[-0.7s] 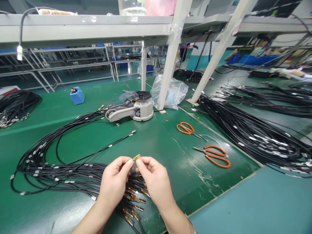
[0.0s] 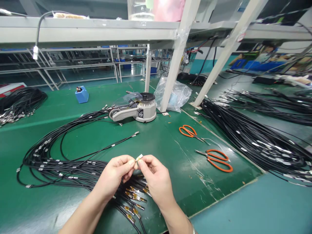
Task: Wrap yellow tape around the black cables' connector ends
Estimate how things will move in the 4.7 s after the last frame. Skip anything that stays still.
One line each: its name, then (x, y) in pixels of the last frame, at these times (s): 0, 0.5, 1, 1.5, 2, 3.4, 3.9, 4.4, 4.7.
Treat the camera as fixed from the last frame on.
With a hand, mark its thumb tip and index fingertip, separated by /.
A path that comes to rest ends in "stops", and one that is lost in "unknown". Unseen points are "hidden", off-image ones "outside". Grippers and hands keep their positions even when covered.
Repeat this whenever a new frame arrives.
black cable with metal connector: (136, 161) (138, 169) (144, 174) (145, 172) (151, 173) hidden hidden hidden hidden
black cable with metal connector: (113, 145) (113, 145) (113, 145) (113, 145) (113, 145) hidden (132, 154) (133, 154) (136, 157)
piece of yellow tape: (138, 159) (140, 169) (147, 175) (148, 172) hidden hidden hidden hidden hidden
piece of yellow tape: hidden hidden hidden hidden hidden hidden hidden (145, 96) (155, 140)
left hand: (138, 160)/(136, 169) (139, 169)/(136, 179) (138, 171)/(146, 176) (142, 171)/(149, 170) (148, 174)/(154, 173) unknown
right hand: (139, 160)/(138, 164) (142, 168)/(139, 166) (156, 177)/(151, 177) (155, 174)/(152, 174) (156, 173)/(154, 176) (138, 99)/(138, 101) (153, 110)/(154, 114) (149, 84)/(146, 86) (153, 134)/(151, 138)

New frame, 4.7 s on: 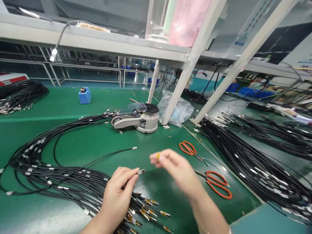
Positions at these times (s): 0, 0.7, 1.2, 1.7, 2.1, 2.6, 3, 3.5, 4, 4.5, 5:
black cable with metal connector: (137, 173) (142, 179) (143, 183) (144, 184) (144, 185) (143, 186) (143, 185) (145, 183) (143, 181) stops
piece of yellow tape: (158, 156) (144, 182) (150, 182) (149, 174) (148, 188) (145, 185) (145, 184) (144, 183) (143, 182) (143, 180) (142, 180)
left hand: (137, 174)/(142, 170) (137, 180)/(143, 175) (137, 182)/(143, 184) (142, 184)/(147, 183) (138, 185)/(146, 189) (137, 188)/(147, 192) (137, 188)/(148, 190) (135, 188)/(149, 181) (135, 183)/(144, 177) (137, 181)/(141, 179) (138, 178)/(139, 187)
right hand: (157, 150)/(154, 154) (143, 182)/(142, 189) (150, 182)/(148, 186) (149, 176)/(148, 177) (146, 189)/(144, 193) (143, 187)/(146, 195) (143, 186)/(146, 194) (144, 185)/(141, 189) (156, 188)/(146, 180) (143, 183)/(142, 188) (143, 184)/(141, 187)

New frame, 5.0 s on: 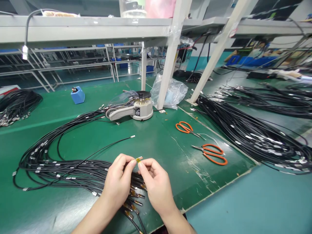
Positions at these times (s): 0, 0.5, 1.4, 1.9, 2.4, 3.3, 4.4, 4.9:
black cable with metal connector: (136, 161) (135, 160) (134, 160) (135, 162) (132, 166) (153, 176) hidden hidden
piece of yellow tape: (138, 160) (138, 159) (136, 159) (137, 161) (135, 164) (156, 175) hidden hidden
left hand: (134, 159)/(137, 166) (134, 158)/(136, 165) (134, 158)/(134, 167) (137, 159)/(135, 170) (135, 164)/(132, 173) (141, 151)/(144, 156) unknown
right hand: (139, 163)/(138, 166) (138, 161)/(137, 165) (137, 160)/(137, 165) (137, 163)/(137, 167) (139, 159)/(135, 161) (157, 174)/(157, 173) (142, 99)/(142, 101) (142, 98)/(142, 100)

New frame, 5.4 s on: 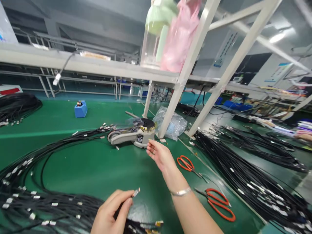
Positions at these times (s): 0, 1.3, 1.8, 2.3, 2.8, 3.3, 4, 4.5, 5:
black cable with metal connector: hidden (138, 206) (139, 206) (140, 204) (135, 200) (134, 201) (133, 204) (133, 204) (135, 213)
piece of yellow tape: (149, 140) (141, 207) (143, 207) (144, 206) (139, 204) (139, 204) (136, 203) (137, 204) (138, 213)
right hand: (150, 139)/(148, 142) (140, 208)/(140, 216) (140, 209)/(141, 217) (139, 207)/(141, 217) (144, 211)/(138, 202) (139, 209)/(139, 216) (141, 208)/(139, 217) (140, 209)/(139, 217) (139, 215)/(141, 223)

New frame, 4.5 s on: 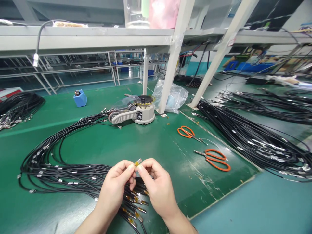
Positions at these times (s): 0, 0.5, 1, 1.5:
black cable with metal connector: (135, 165) (136, 171) (136, 176) (143, 171)
piece of yellow tape: (137, 164) (138, 169) (138, 174) (144, 169)
left hand: (136, 164)/(135, 174) (137, 168)/(135, 181) (139, 176)/(134, 188) (148, 171)/(144, 179)
right hand: (139, 166)/(139, 172) (138, 169)/(140, 175) (139, 174)/(138, 177) (147, 166)/(146, 174)

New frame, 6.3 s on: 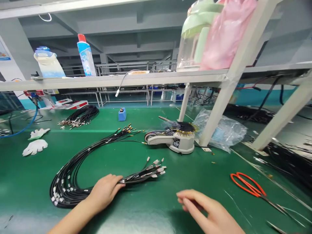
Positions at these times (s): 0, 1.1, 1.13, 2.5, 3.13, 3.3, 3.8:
left hand: (121, 183)/(123, 179) (129, 201)/(130, 177) (127, 197)/(127, 179) (109, 182)/(109, 177) (115, 178)/(111, 182) (115, 170)/(115, 174) (121, 187)/(124, 175)
right hand: (180, 198)/(176, 196) (170, 214)/(160, 184) (169, 211)/(160, 183) (163, 167)/(154, 156) (162, 178)/(154, 171) (170, 181)/(158, 178) (146, 186)/(138, 183)

